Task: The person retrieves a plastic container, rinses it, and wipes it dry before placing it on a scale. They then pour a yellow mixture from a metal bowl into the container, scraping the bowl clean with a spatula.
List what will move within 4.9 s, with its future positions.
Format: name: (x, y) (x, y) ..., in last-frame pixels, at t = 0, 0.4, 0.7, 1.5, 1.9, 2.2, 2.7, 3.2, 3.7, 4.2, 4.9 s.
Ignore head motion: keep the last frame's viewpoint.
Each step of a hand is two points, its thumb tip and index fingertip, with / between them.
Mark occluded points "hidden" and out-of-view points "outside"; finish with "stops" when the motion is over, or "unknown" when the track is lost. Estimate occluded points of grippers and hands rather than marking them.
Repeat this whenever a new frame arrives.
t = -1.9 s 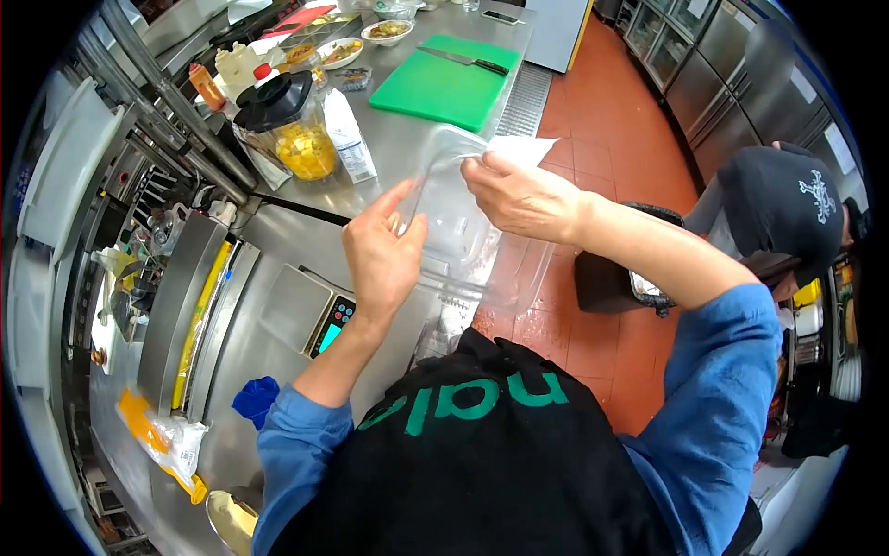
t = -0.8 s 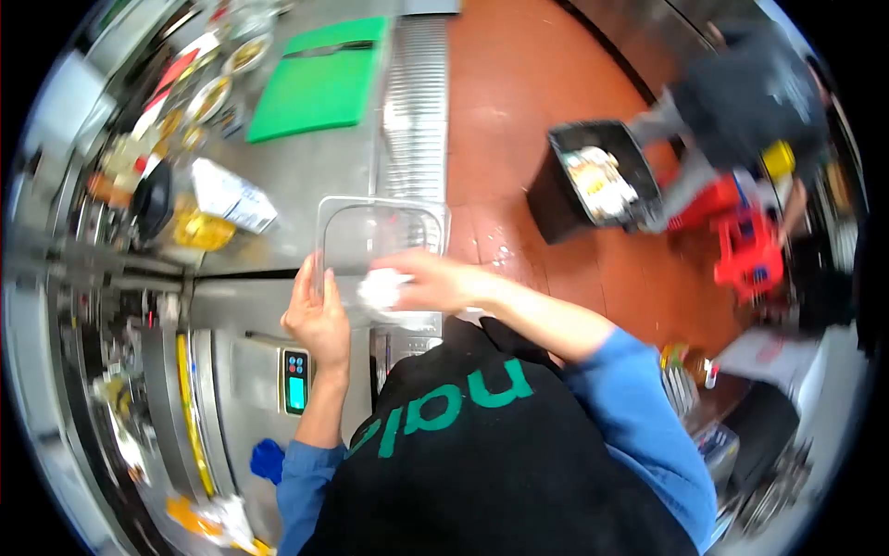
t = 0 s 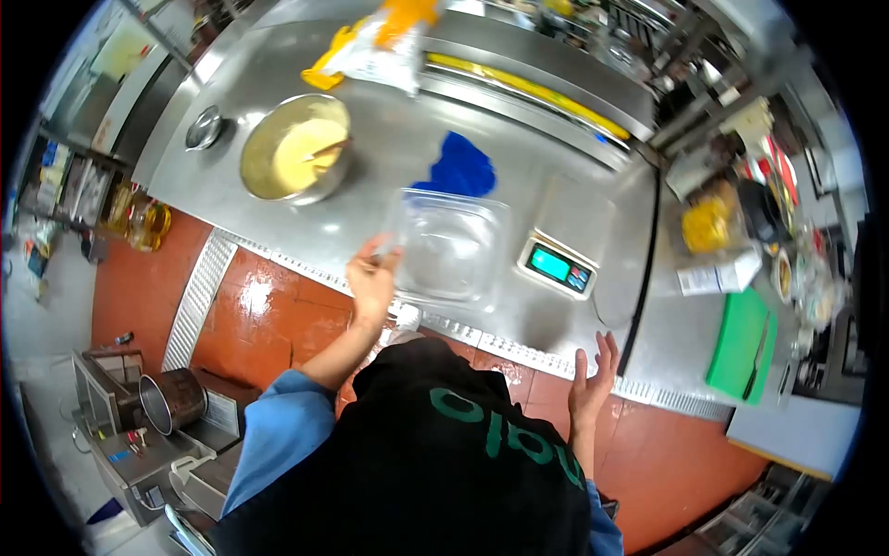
clear plastic container: (447, 250) (467, 220) stops
large steel mixing bowl: (296, 149) (296, 149) (296, 149) (317, 153) (320, 155) (322, 158) (330, 160) (335, 168) (343, 173) (339, 169) (300, 121)
metal ladle: (318, 170) (318, 170) (318, 170) (305, 168) (317, 190) (323, 170) (319, 161) (286, 138) (469, 245) (464, 237) (458, 257)
spatula with dark red handle: (328, 149) (328, 149) (328, 149) (305, 160) (316, 168) (316, 168) (316, 168) (316, 168) (316, 168) (316, 168) (299, 100)
left hand: (398, 249)/(392, 235) (343, 231)/(346, 233) (243, 197)/(245, 206) (271, 161)/(284, 156) (271, 166)/(289, 162) (271, 168)/(290, 163) (281, 175)/(296, 152) (284, 166)/(304, 149) (294, 156)/(303, 151) (296, 161)/(301, 151) (255, 119)/(264, 92)
right hand: (583, 353)/(599, 337) (492, 234)/(508, 211) (320, 164)/(315, 142) (331, 185)/(335, 195) (343, 221)/(352, 221) (339, 225)/(350, 234) (329, 214)/(319, 245) (307, 195)/(293, 233) (429, 337)/(389, 377) (499, 261)/(513, 268) (326, 134)/(329, 119)

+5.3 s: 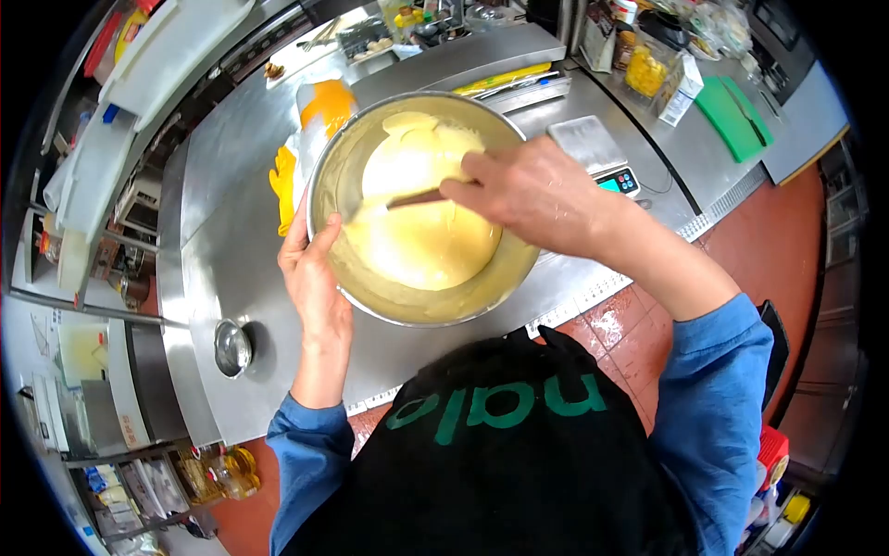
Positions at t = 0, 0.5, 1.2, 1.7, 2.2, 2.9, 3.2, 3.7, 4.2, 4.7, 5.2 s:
large steel mixing bowl: (424, 208) (488, 180) (514, 173) (510, 152) (487, 144) (506, 140) (524, 137) (542, 141) (561, 157) (565, 162) (558, 159)
spatula with dark red handle: (414, 199) (487, 179) (554, 82) (549, 136) (548, 124) (541, 127) (581, 95) (584, 148) (574, 164) (579, 169) (575, 152)
left hand: (336, 220)/(319, 185) (386, 157)/(378, 123) (418, 109)/(409, 86) (426, 96)/(415, 76) (417, 104)/(405, 82) (443, 118)/(428, 85) (455, 146)/(463, 90) (482, 171)/(506, 118) (498, 187)/(534, 150) (499, 190)/(524, 145) (489, 180)/(518, 140)
right hand: (503, 185)/(461, 168) (576, 171)/(543, 154) (621, 94)/(592, 81) (604, 128)/(568, 110) (601, 125)/(567, 102) (591, 127)/(560, 106) (643, 133)/(605, 96) (647, 175)/(611, 141) (624, 172)/(593, 151) (614, 180)/(595, 159) (611, 171)/(591, 145)

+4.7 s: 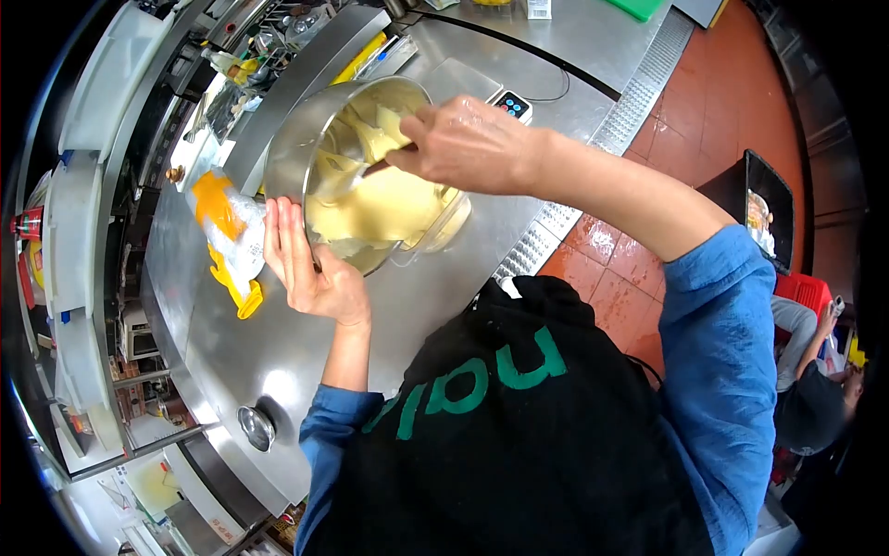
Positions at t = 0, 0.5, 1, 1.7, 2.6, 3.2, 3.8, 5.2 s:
large steel mixing bowl: (354, 174) (345, 175) (347, 175) (340, 174) (345, 181) (345, 183) (345, 180) (322, 181)
spatula with dark red handle: (382, 164) (373, 146) (369, 182) (409, 134) (443, 177) (418, 101) (387, 127) (330, 263)
left hand: (307, 245)/(289, 200) (295, 242)/(282, 200) (297, 238)/(286, 199) (294, 243)/(291, 206) (300, 244)/(302, 218) (296, 248)/(287, 214) (292, 245)/(270, 206) (280, 252)/(263, 220)
right hand: (431, 147)/(395, 140) (429, 136)/(386, 127) (420, 170)/(402, 160) (471, 144)/(416, 129) (526, 175)/(479, 154) (495, 118)/(448, 104) (456, 129)/(411, 119) (382, 329)/(357, 270)

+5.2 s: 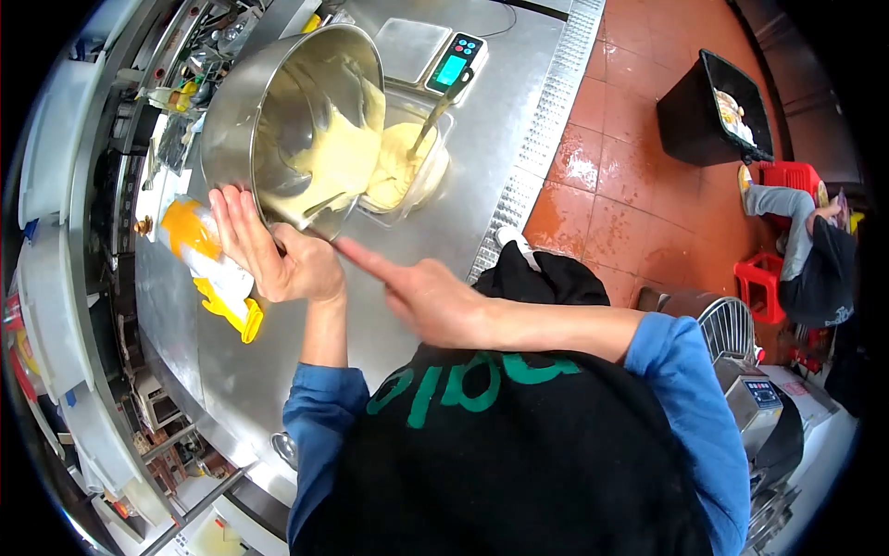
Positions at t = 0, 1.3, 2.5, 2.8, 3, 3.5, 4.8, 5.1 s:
large steel mixing bowl: (294, 132) (293, 130) (288, 123) (283, 128) (283, 126) (285, 136) (292, 127) (290, 109)
spatula with dark red handle: (322, 229) (418, 168) (403, 161) (420, 159) (423, 168) (385, 76) (393, 186) (389, 183)
left hand: (263, 227)/(237, 188) (260, 219)/(243, 182) (260, 191)/(257, 160) (254, 198)/(248, 164) (250, 199)/(243, 163) (248, 216)/(237, 178) (275, 200)/(252, 170) (263, 184)/(243, 154)
right hand: (399, 287)/(355, 227) (509, 189)/(464, 163) (469, 141)/(438, 142) (518, 161)/(457, 140) (520, 180)/(466, 154) (475, 91)/(427, 63) (439, 206)/(428, 192) (453, 202)/(433, 201)

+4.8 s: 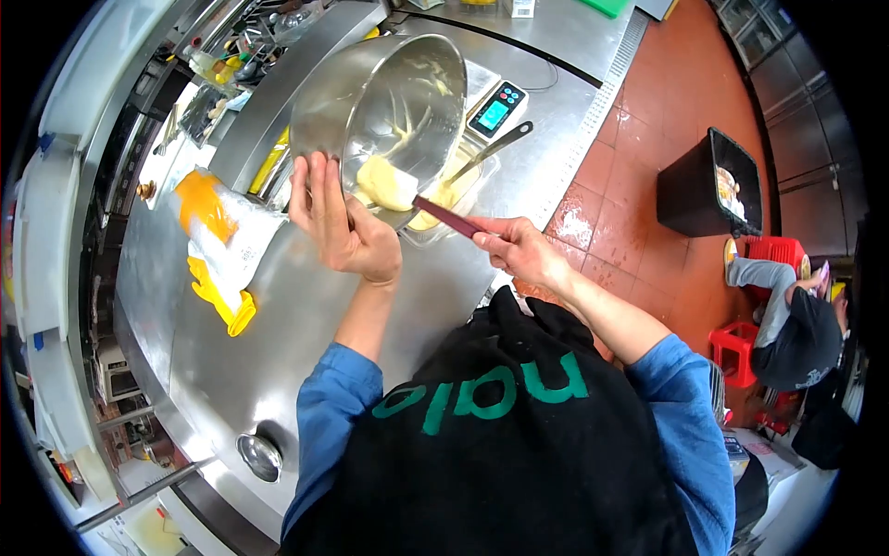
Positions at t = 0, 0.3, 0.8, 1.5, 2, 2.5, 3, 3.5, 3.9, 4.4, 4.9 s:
large steel mixing bowl: (379, 128) (383, 110) (368, 99) (363, 104) (343, 108) (370, 87) (336, 104) (327, 109) (355, 125) (369, 115) (352, 105)
spatula with dark red handle: (433, 210) (435, 206) (468, 195) (465, 198) (455, 173) (434, 201) (473, 195) (481, 181) (476, 148) (450, 153) (447, 165)
left hand: (338, 193)/(332, 155) (332, 173)/(329, 137) (314, 166)/(319, 129) (310, 171)/(311, 133) (299, 185)/(279, 140) (317, 147)/(315, 106) (283, 170)/(272, 132) (273, 180)/(271, 146) (306, 196)/(326, 172) (330, 193)/(359, 162) (316, 169)/(322, 125)
right hand: (474, 237)/(463, 223) (492, 235)/(470, 231) (523, 233)/(507, 206) (521, 235)/(507, 207) (505, 207)/(493, 180) (497, 230)/(476, 214) (524, 233)/(510, 206) (536, 197)/(524, 181) (528, 141)/(512, 135) (502, 145)/(498, 148) (464, 190)/(459, 191)

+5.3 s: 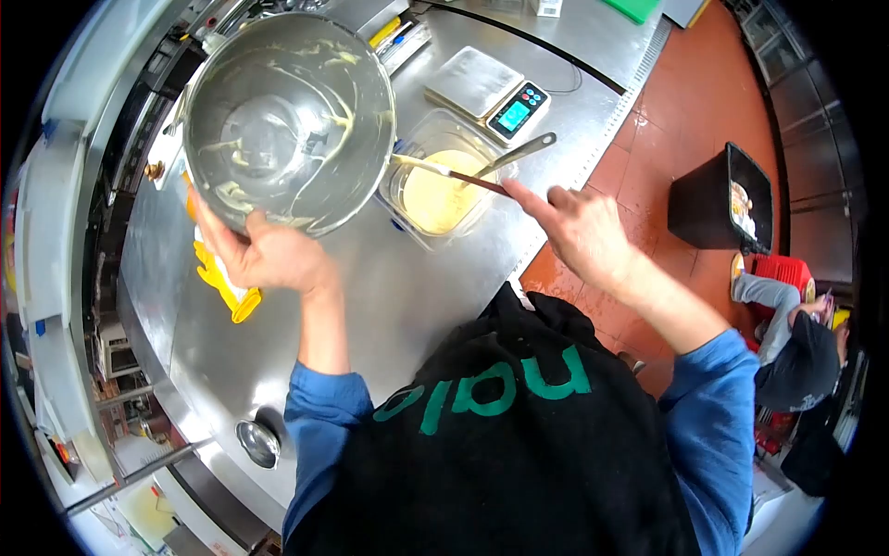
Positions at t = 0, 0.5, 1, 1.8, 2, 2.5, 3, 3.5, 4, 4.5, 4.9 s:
large steel mixing bowl: (289, 125) (280, 207) (287, 218) (307, 191) (297, 177) (250, 200) (322, 302) (333, 285) (341, 282) (344, 278) (357, 267)
spatula with dark red handle: (464, 178) (480, 189) (489, 203) (403, 119) (384, 221) (286, 265) (483, 186) (478, 198) (482, 177) (302, 235) (396, 277)
left hand: (256, 208)/(201, 184) (259, 287)/(203, 281) (264, 299)/(207, 286) (268, 277)/(207, 243) (264, 263)/(211, 224) (209, 300)/(173, 295) (284, 342)/(273, 330) (296, 327)/(282, 319) (287, 356)/(291, 351) (285, 269)/(282, 258) (302, 283)/(296, 269)
right hand: (555, 219)/(510, 182) (544, 233)/(523, 199) (548, 239)/(532, 210) (516, 150)/(440, 120) (448, 236)/(416, 212) (371, 285)/(342, 271) (539, 235)/(525, 204) (538, 235)/(520, 207) (534, 213)/(522, 194) (335, 202)/(310, 208) (420, 250)/(409, 248)

